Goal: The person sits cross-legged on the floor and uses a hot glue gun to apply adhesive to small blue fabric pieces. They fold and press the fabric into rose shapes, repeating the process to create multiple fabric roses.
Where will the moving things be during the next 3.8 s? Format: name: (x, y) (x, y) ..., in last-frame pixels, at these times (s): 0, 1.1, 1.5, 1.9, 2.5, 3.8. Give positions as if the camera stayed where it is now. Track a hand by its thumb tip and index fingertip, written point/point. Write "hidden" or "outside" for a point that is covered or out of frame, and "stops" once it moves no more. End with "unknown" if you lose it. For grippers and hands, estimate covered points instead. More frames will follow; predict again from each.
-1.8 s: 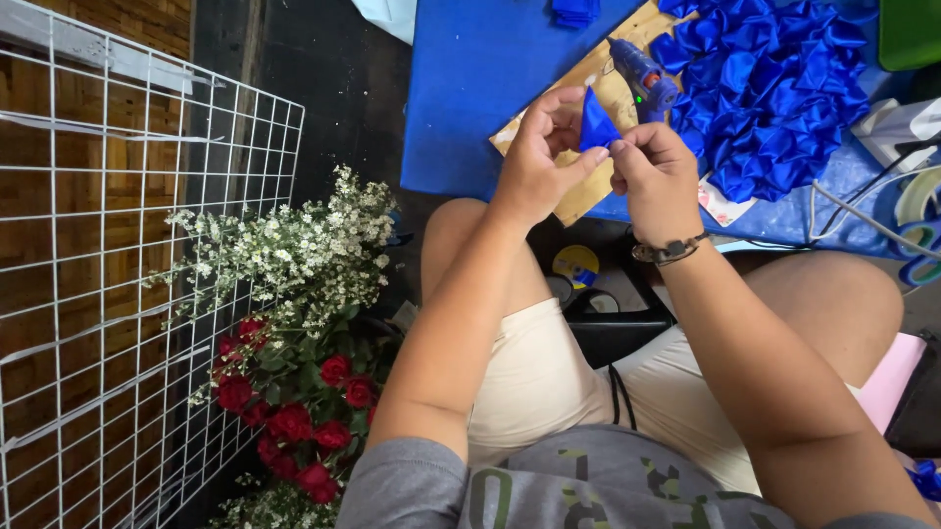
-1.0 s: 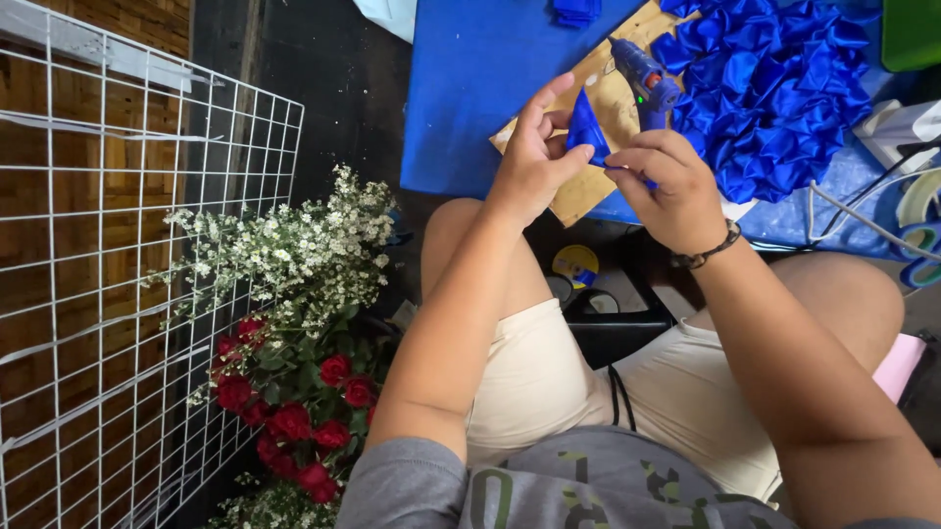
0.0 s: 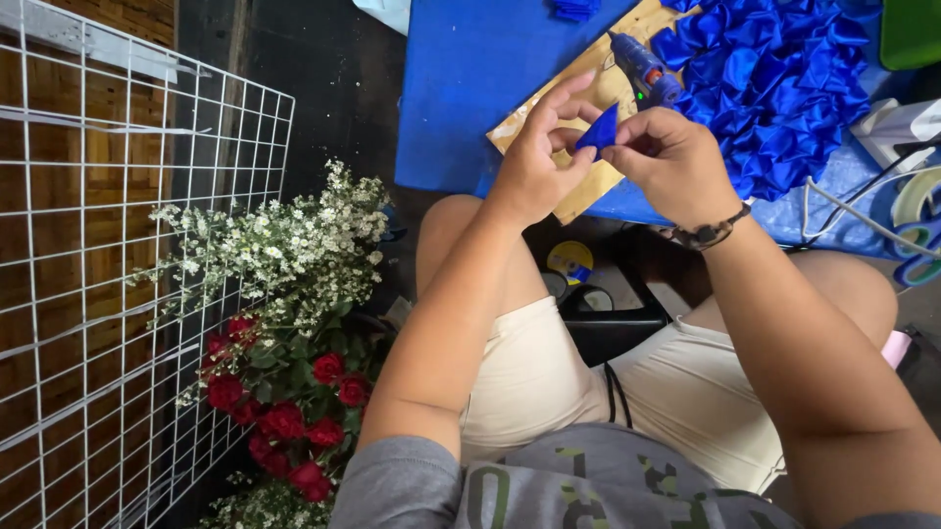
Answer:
left hand: (594, 147)/(594, 77) (604, 156)/(599, 157) (598, 152)/(597, 153) (597, 154)/(597, 151) (603, 162)/(595, 167) (602, 165)/(591, 172)
right hand: (607, 152)/(618, 148) (633, 132)/(623, 134) (635, 137)/(615, 135) (665, 124)/(641, 105) (629, 142)/(620, 153) (669, 129)/(639, 123)

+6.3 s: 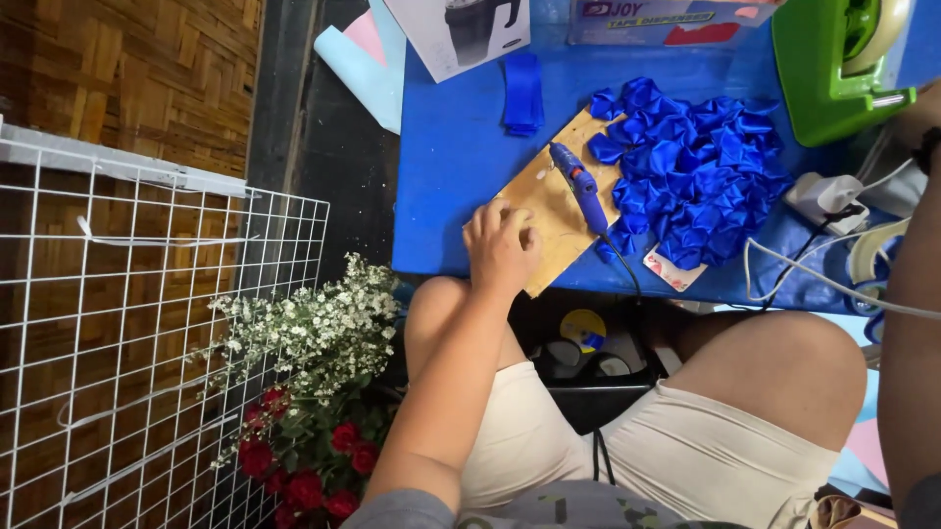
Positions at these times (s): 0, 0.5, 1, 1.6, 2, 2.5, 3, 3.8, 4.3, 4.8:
blue hot glue gun: (578, 179) (578, 179) (578, 179) (585, 175) (583, 175) (587, 174) (588, 170) (589, 171) (636, 203) (661, 208)
translucent glue stick: hidden hidden (675, 250) (653, 223) (645, 219) (643, 239) (666, 223) (654, 233) (737, 299) (775, 298)
left hand: (528, 235)/(528, 220) (546, 229)/(544, 212) (598, 251)/(601, 210) (598, 251)/(607, 209) (592, 248)/(604, 213) (596, 250)/(607, 212) (596, 248)/(607, 213) (548, 220)/(561, 211) (507, 137)/(520, 118) (483, 148)/(495, 143)

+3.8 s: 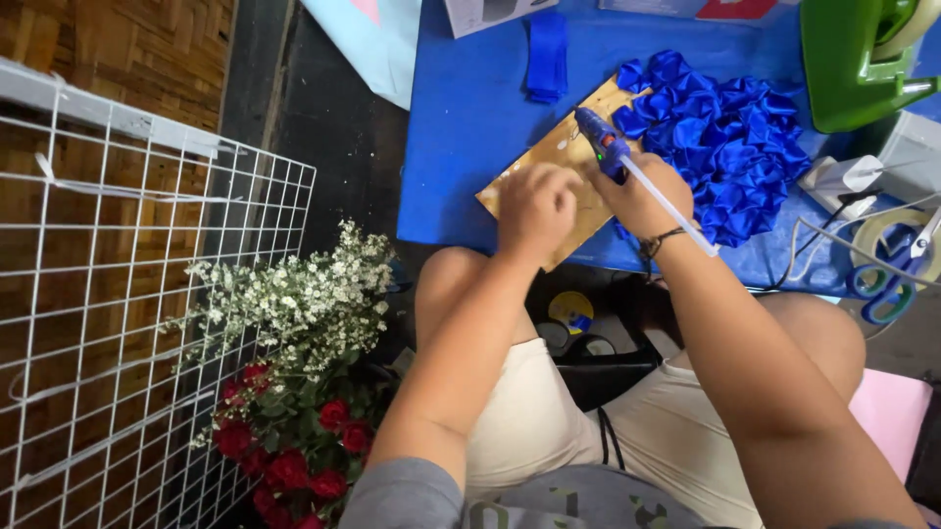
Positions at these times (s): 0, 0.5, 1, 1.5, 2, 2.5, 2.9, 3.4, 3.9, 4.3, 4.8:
blue hot glue gun: (604, 143) (656, 176) (680, 183) (676, 194) (635, 198) (610, 190) (608, 187) (609, 194) (610, 210) (613, 226) (625, 176)
translucent glue stick: (670, 207) (759, 273) (795, 274) (791, 279) (759, 239) (718, 198) (721, 187) (721, 194) (721, 212) (721, 231) (710, 262)
blue satin fabric piece: hidden hidden (532, 87) (506, 144) (554, 207) stops
left hand: (564, 190)/(579, 181) (521, 102)/(536, 82) (498, 111)/(511, 106) (501, 158)/(495, 154) (552, 225)/(551, 202) (559, 225)/(555, 195) (550, 219)/(553, 197) (550, 218)/(553, 196) (550, 218)/(554, 197) (550, 219)/(555, 197) (538, 187)/(539, 161)
right hand: (589, 180)/(621, 182) (635, 206)/(650, 187) (658, 207)/(656, 198) (651, 220)/(656, 212) (619, 223)/(628, 229) (597, 214)/(617, 221) (599, 213)/(624, 211) (593, 216)/(623, 216) (592, 229)/(617, 219) (599, 248)/(617, 230) (609, 208)/(624, 217)

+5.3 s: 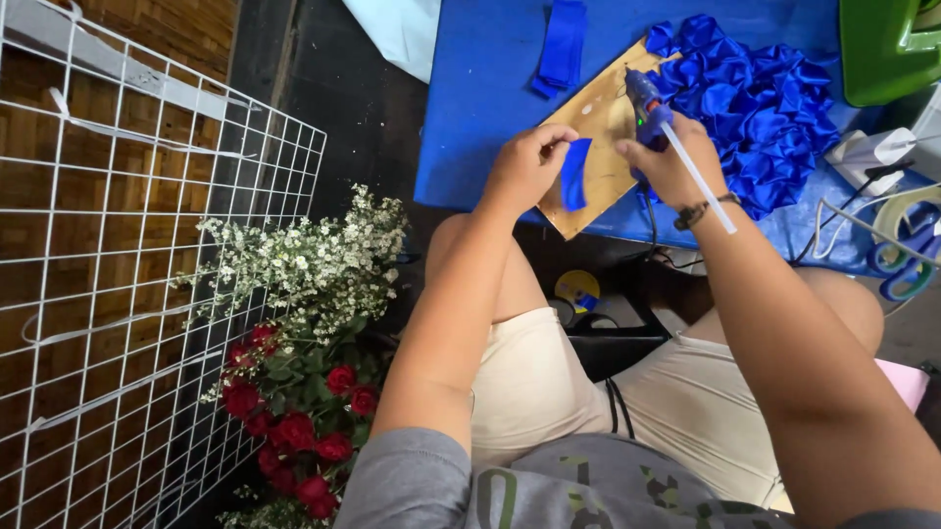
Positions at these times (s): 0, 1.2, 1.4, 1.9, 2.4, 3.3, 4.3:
blue satin fabric piece: (575, 172) (567, 204) (566, 204) (566, 205) (565, 206) (582, 201) (590, 174)
left hand: (567, 146)/(575, 135) (561, 193)/(572, 190) (561, 193)/(569, 189) (561, 192)/(568, 189) (561, 190)/(574, 193) (561, 204)/(579, 197) (583, 163)/(575, 123)
right hand: (619, 147)/(647, 135) (604, 199)/(606, 202) (601, 201)/(602, 205) (602, 204)/(596, 207) (607, 212)/(592, 204) (623, 221)/(605, 201) (604, 228)/(606, 207)

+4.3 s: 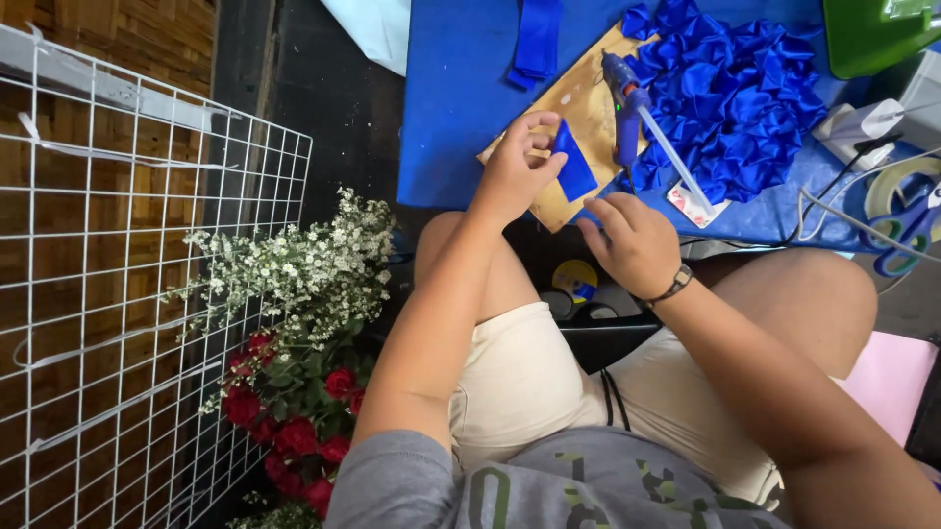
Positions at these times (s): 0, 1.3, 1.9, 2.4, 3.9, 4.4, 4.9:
left hand: (564, 154)/(554, 113) (574, 164)/(555, 100) (570, 161)/(558, 115) (571, 166)/(558, 113) stops
right hand: (589, 219)/(588, 198) (592, 169)/(594, 180) (597, 175)/(592, 161) (587, 176)/(587, 173) (602, 143)/(602, 150) (595, 146)/(598, 140) (600, 151)/(582, 152)

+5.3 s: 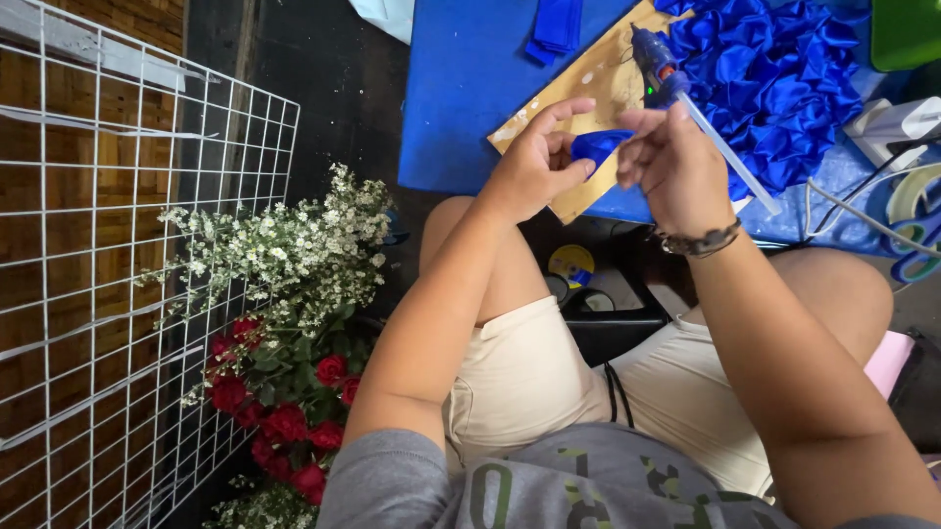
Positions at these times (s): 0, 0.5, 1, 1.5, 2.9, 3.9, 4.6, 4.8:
blue satin fabric piece: (597, 145) (602, 152) (593, 163) (594, 163) (601, 151) (602, 146) (578, 128) (597, 149)
left hand: (591, 167)/(592, 105) (595, 168)/(598, 125) (592, 151)/(596, 141) (591, 150)/(596, 139) (593, 170)/(591, 129) (593, 166)/(587, 121) (568, 144)/(569, 109) (586, 162)/(592, 121)
right hand: (670, 112)/(620, 123) (623, 145)/(618, 136) (622, 146)/(612, 146) (623, 152)/(608, 160) (617, 156)/(610, 162) (630, 147)/(613, 142) (598, 266)/(584, 277) (598, 246)/(596, 243)

